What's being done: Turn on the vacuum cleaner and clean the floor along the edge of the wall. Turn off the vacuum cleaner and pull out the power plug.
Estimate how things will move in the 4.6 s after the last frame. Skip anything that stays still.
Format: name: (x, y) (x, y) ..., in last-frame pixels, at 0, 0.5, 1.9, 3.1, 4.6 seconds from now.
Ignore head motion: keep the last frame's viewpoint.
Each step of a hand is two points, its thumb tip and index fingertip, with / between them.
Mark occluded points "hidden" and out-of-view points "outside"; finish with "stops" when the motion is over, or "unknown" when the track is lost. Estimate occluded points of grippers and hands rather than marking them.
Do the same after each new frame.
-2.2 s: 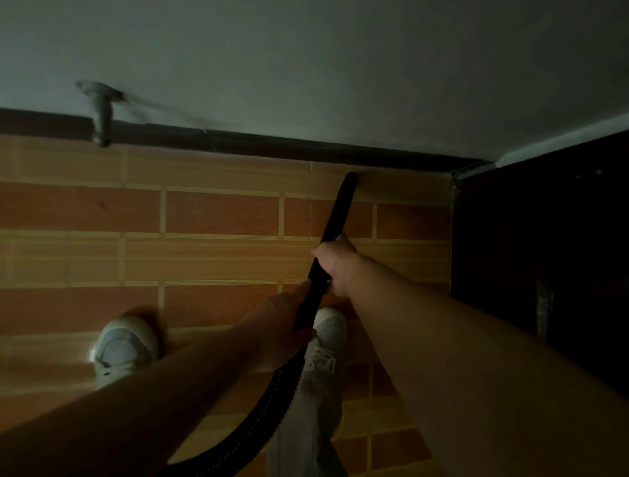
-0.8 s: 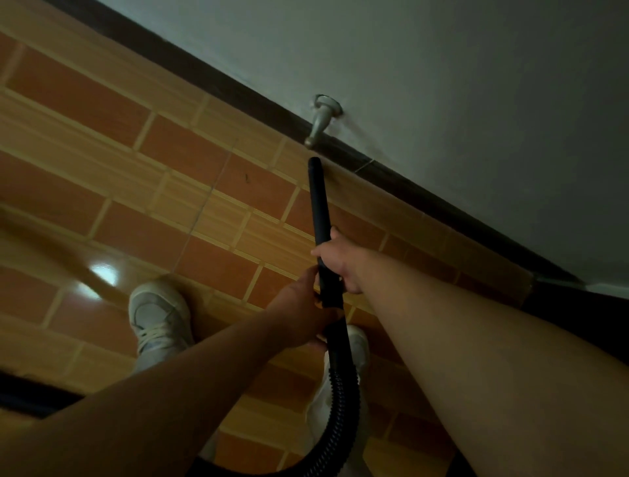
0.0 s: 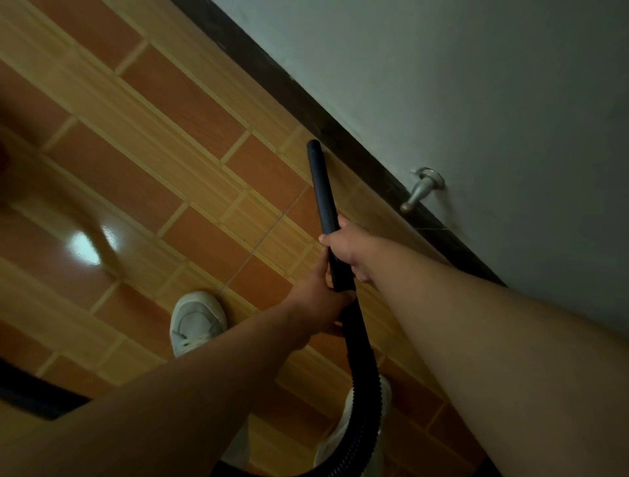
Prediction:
black vacuum wand with hose: (328, 216) (268, 156) (171, 36) (101, 18) hidden
left hand: (351, 298)/(332, 242) (299, 225)/(272, 178) (190, 60)/(185, 51) (128, 50)/(120, 35) unknown
right hand: (318, 238)/(334, 212) (276, 184)/(287, 180) (207, 87)/(209, 107) (146, 64)/(163, 75) unknown

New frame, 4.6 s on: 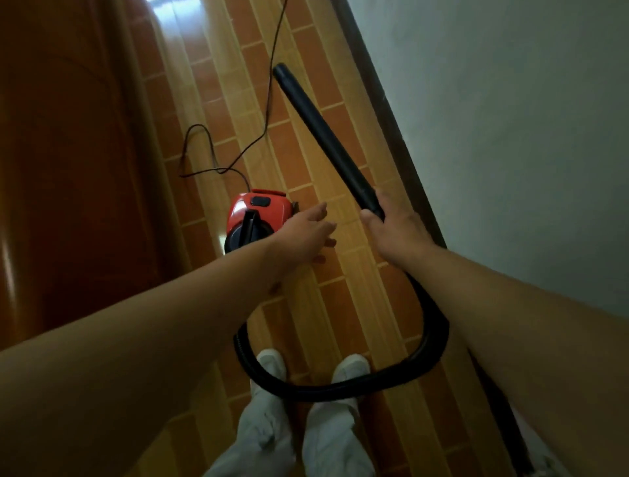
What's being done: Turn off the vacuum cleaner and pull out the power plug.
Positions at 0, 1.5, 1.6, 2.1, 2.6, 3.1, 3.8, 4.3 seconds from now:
black vacuum wand with hose: (334, 149) (241, 148) (238, 147) (257, 106) (255, 122) (254, 130) stops
red canister vacuum cleaner: (258, 224) (260, 225) (260, 225) (260, 216) (263, 210) stops
left hand: (333, 225)/(322, 201) (250, 227)/(243, 229) (249, 226)/(243, 229) (257, 204)/(248, 210) (269, 206)/(260, 215) (265, 195)/(249, 181) (279, 203)/(260, 180) (278, 200)/(260, 179)
right hand: (362, 206)/(372, 184) (269, 189)/(285, 188) (270, 187)/(285, 185) (296, 142)/(308, 140) (291, 155)/(304, 152) (288, 161)/(302, 159) (286, 161)/(297, 159) (286, 157)/(297, 156)

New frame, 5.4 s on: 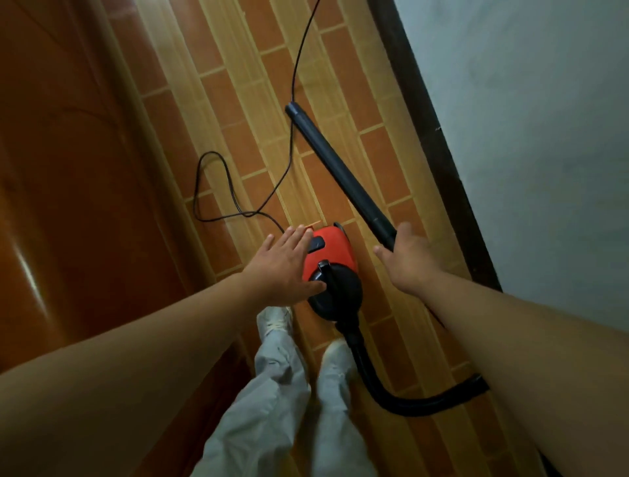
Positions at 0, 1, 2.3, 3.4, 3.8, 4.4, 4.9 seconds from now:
black vacuum wand with hose: (346, 181) (337, 222) (328, 235) (308, 247) (322, 242) (347, 218) (342, 219)
left hand: (327, 282)/(311, 224) (307, 296)/(322, 246) (310, 293)/(338, 260) (323, 280)/(356, 265) (342, 276)/(368, 265) (366, 249)/(390, 235) (364, 252)/(394, 229)
right hand: (376, 245)/(393, 236) (382, 289)/(395, 292) (375, 306)/(388, 311) (331, 302)/(359, 303) (352, 306)/(373, 303) (381, 276)/(403, 268) (378, 275)/(411, 255)

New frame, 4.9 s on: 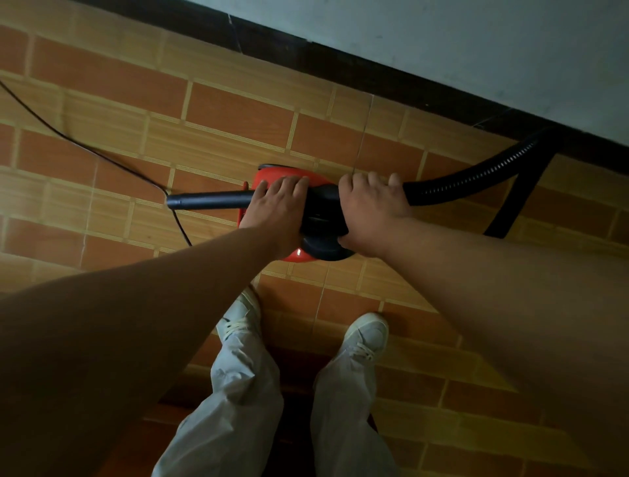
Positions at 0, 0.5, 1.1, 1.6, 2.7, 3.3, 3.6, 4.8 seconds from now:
black vacuum wand with hose: (275, 198) (301, 188) (215, 135) stops
left hand: (305, 230)/(305, 176) (313, 235)/(295, 165) (250, 264)/(228, 186) (46, 404)/outside unknown
right hand: (340, 239)/(347, 181) (296, 233)/(310, 154) (258, 202)/(270, 161) (95, 281)/(129, 223) unknown

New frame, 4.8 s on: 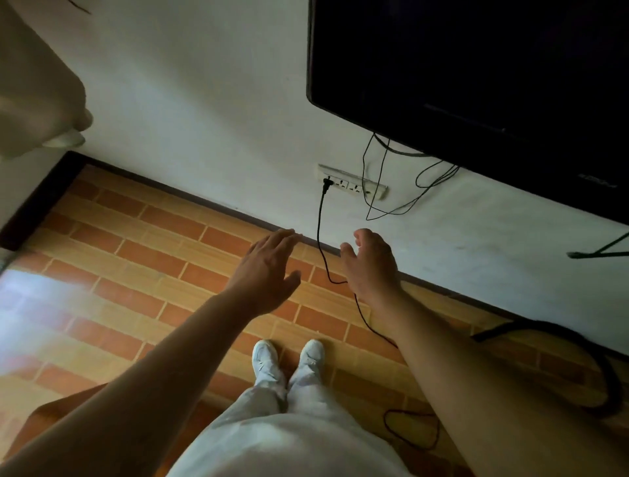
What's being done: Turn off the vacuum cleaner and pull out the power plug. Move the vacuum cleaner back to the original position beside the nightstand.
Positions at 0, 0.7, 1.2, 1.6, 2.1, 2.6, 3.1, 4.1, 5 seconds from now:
black power cord with plug: (327, 183) (327, 183) (327, 183) (326, 183) (326, 184) (315, 217) (388, 288) (475, 408) (409, 369)
left hand: (301, 271)/(300, 231) (298, 245)/(299, 219) (286, 236)/(287, 212) (279, 236)/(280, 212) (277, 240)/(277, 215) (272, 249)/(275, 224) (306, 306)/(323, 275) (366, 355)/(372, 350) (350, 368)/(354, 369)
right hand: (348, 241)/(356, 231) (325, 203)/(331, 206) (322, 188)/(314, 195) (321, 189)/(313, 195) (322, 189)/(313, 196) (310, 223)/(300, 231) (376, 294)/(366, 301) (462, 405)/(447, 402) (404, 370)/(396, 371)

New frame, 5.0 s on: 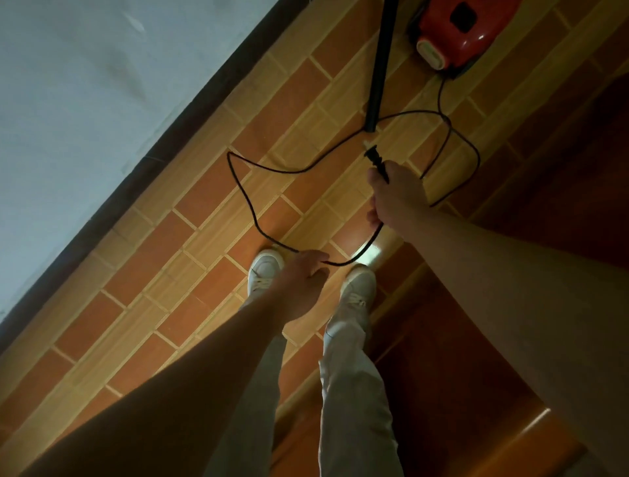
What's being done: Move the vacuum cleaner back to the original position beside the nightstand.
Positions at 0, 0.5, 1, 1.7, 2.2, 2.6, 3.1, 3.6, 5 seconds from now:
black power cord with plug: (374, 157) (348, 183) (336, 190) (365, 163) (441, 165) (472, 156) (481, 126) (499, 137) (482, 155)
left hand: (322, 267)/(328, 253) (272, 236)/(265, 225) (281, 221)/(283, 219) (355, 197)/(347, 193) (366, 175)/(369, 158) (399, 159)/(401, 147) (429, 140)/(427, 152) (450, 145)/(447, 153) (445, 160)/(439, 165)
right hand: (372, 169)/(368, 182) (353, 185)/(356, 193) (339, 195)/(339, 206) (356, 172)/(342, 180) (422, 173)/(421, 178) (461, 158)/(453, 164) (453, 128)/(451, 128) (467, 141)/(473, 141) (462, 146)/(457, 149)

